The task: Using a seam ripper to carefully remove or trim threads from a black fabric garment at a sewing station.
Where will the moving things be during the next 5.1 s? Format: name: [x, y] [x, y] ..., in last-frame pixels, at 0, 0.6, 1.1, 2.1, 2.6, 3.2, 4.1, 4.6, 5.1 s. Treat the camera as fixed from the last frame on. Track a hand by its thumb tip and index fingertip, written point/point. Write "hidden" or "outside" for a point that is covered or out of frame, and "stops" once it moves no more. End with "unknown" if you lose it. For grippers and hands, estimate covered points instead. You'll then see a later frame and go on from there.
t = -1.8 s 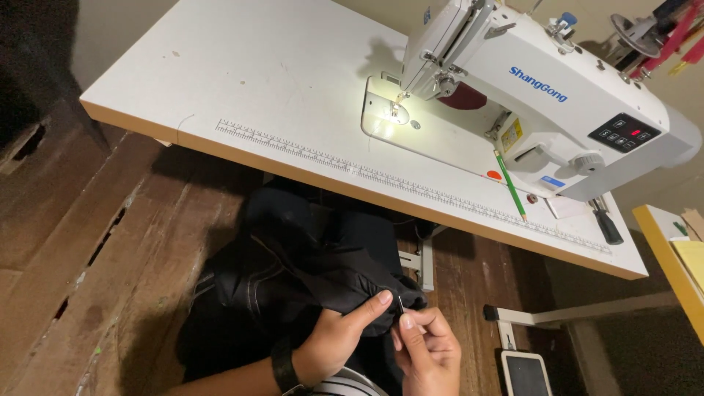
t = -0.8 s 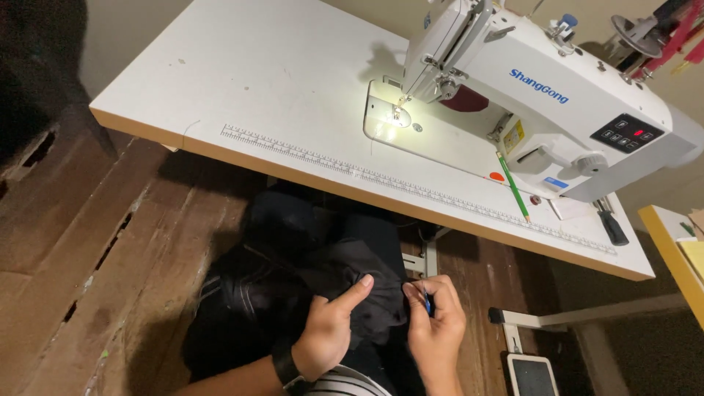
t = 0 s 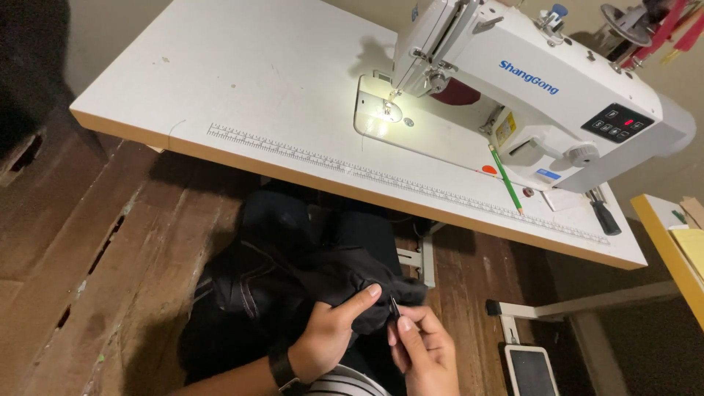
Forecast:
blue-handled thread snips: [398, 318] [399, 317] [399, 315] [422, 305] [438, 308] [402, 321] [403, 311] [410, 291] [418, 299]
left hand: [377, 289]/[377, 286] [378, 291]/[382, 279] [378, 290]/[382, 290] [361, 275]/[363, 266] [365, 271]/[370, 265] [370, 279]/[374, 275] [375, 289]/[380, 276] [369, 279]/[370, 267] [363, 273]/[371, 271]
right hand: [404, 317]/[393, 316] [403, 315]/[396, 313] [403, 312]/[401, 317] [399, 290]/[403, 298] [435, 302]/[436, 273] [405, 308]/[391, 307] [405, 308]/[401, 311] [390, 286]/[394, 294] [399, 288]/[407, 297]

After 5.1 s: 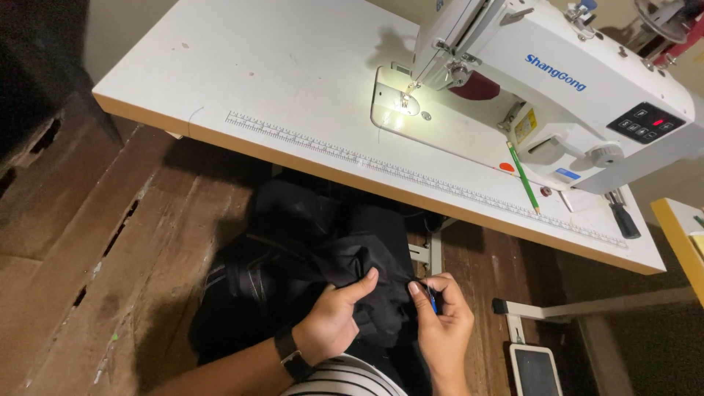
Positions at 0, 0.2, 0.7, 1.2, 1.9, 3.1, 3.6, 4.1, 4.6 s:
blue-handled thread snips: [432, 298] [429, 297] [433, 295] [406, 320] [408, 319] [412, 320] [415, 318] [412, 309] [423, 288]
left hand: [377, 270]/[385, 268] [370, 270]/[368, 255] [380, 278]/[380, 266] [387, 282]/[387, 269] [386, 282]/[387, 265] [388, 284]/[390, 274] [390, 289]/[394, 275] [390, 290]/[393, 275] [380, 281]/[378, 268]
right hand: [413, 286]/[421, 295] [413, 284]/[420, 294] [421, 287]/[429, 275] [411, 313]/[401, 307] [413, 311]/[402, 308] [416, 309]/[405, 312] [419, 307]/[409, 314] [413, 305]/[413, 315] [399, 283]/[411, 291]

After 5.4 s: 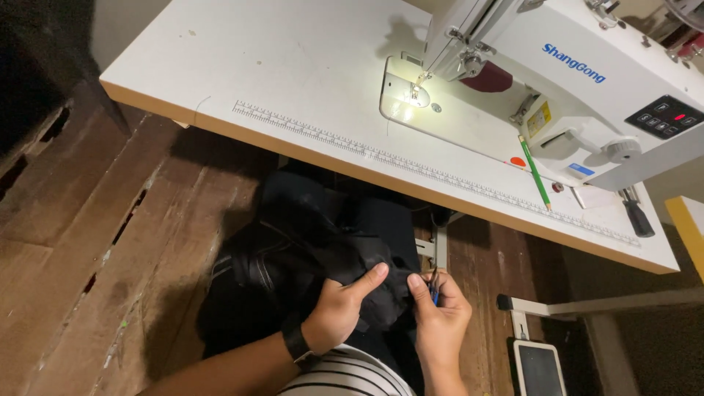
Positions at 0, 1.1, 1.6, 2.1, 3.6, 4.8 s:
blue-handled thread snips: [435, 290] [409, 307] [409, 307] [408, 306] [443, 285] [413, 308]
left hand: [384, 268]/[385, 253] [396, 277]/[395, 267] [397, 277]/[397, 263] [398, 279]/[397, 267] [388, 272]/[390, 252] [400, 287]/[403, 273]
right hand: [413, 277]/[418, 290] [414, 305]/[408, 299] [412, 306]/[406, 297] [410, 305]/[406, 300] [421, 272]/[423, 279] [420, 300]/[413, 306]

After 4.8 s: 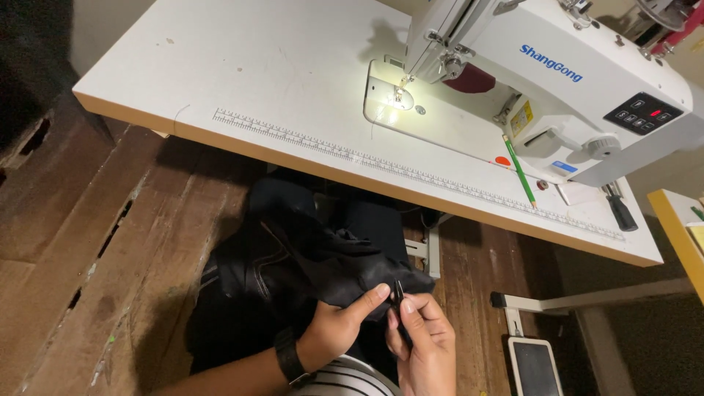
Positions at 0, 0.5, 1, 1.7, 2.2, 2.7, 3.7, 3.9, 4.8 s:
blue-handled thread snips: [399, 310] [429, 307] [407, 299] [421, 289] [401, 309] [399, 306] [431, 293] [440, 289] [402, 305]
left hand: [385, 290]/[388, 275] [384, 287]/[386, 268] [373, 270]/[375, 270] [374, 273]/[373, 263] [381, 277]/[381, 267] [383, 281]/[382, 276] [383, 280]/[384, 268] stops
right hand: [406, 301]/[400, 308] [432, 295]/[431, 288] [386, 288]/[391, 295] [402, 280]/[403, 277] [403, 308]/[399, 297] [400, 304]/[395, 299] [421, 296]/[432, 265] [416, 277]/[427, 298] [412, 311]/[403, 294]

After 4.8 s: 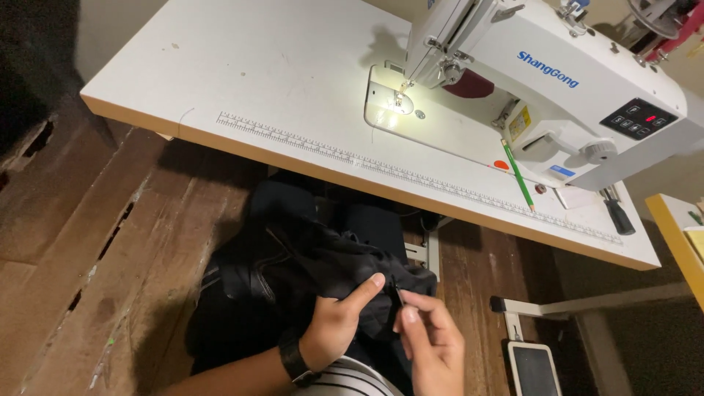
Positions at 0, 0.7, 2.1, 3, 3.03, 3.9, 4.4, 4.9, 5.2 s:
blue-handled thread snips: [401, 306] [399, 303] [436, 293] [427, 303] [428, 304] [437, 291] [402, 311] stops
left hand: [380, 277]/[379, 271] [383, 283]/[384, 282] [369, 280]/[367, 262] [370, 268]/[379, 268] [368, 267]/[375, 266] [366, 272]/[366, 258] [369, 273]/[374, 265] [372, 277]/[377, 266] [375, 282]/[383, 273]
right hand: [411, 312]/[402, 295] [405, 301]/[394, 297] [416, 276]/[419, 291] [403, 292]/[406, 302] [404, 292]/[406, 302] [433, 295]/[440, 273] [404, 308]/[393, 298] [408, 304]/[397, 306] [406, 304]/[400, 310]

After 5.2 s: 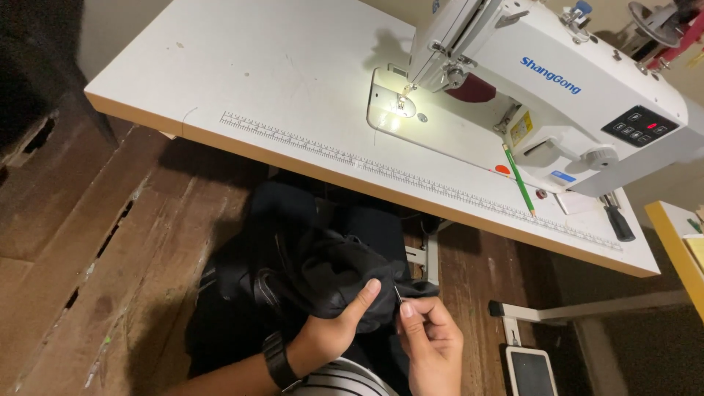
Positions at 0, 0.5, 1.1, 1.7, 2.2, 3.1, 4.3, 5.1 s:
blue-handled thread snips: [403, 308] [419, 292] [429, 298] [436, 311] [404, 314] [405, 315] [440, 303] [432, 294]
left hand: [376, 284]/[383, 274] [380, 289]/[382, 267] [361, 270]/[352, 248] [362, 269]/[358, 250] [368, 270]/[369, 259] [368, 270]/[370, 258] [367, 271]/[364, 255] [359, 265]/[368, 262]
right hand: [406, 306]/[400, 312] [411, 292]/[412, 276] [412, 283]/[408, 297] [431, 311]/[434, 285] [406, 314]/[398, 303] [405, 314]/[399, 304] [434, 301]/[435, 279] [411, 279]/[413, 294]

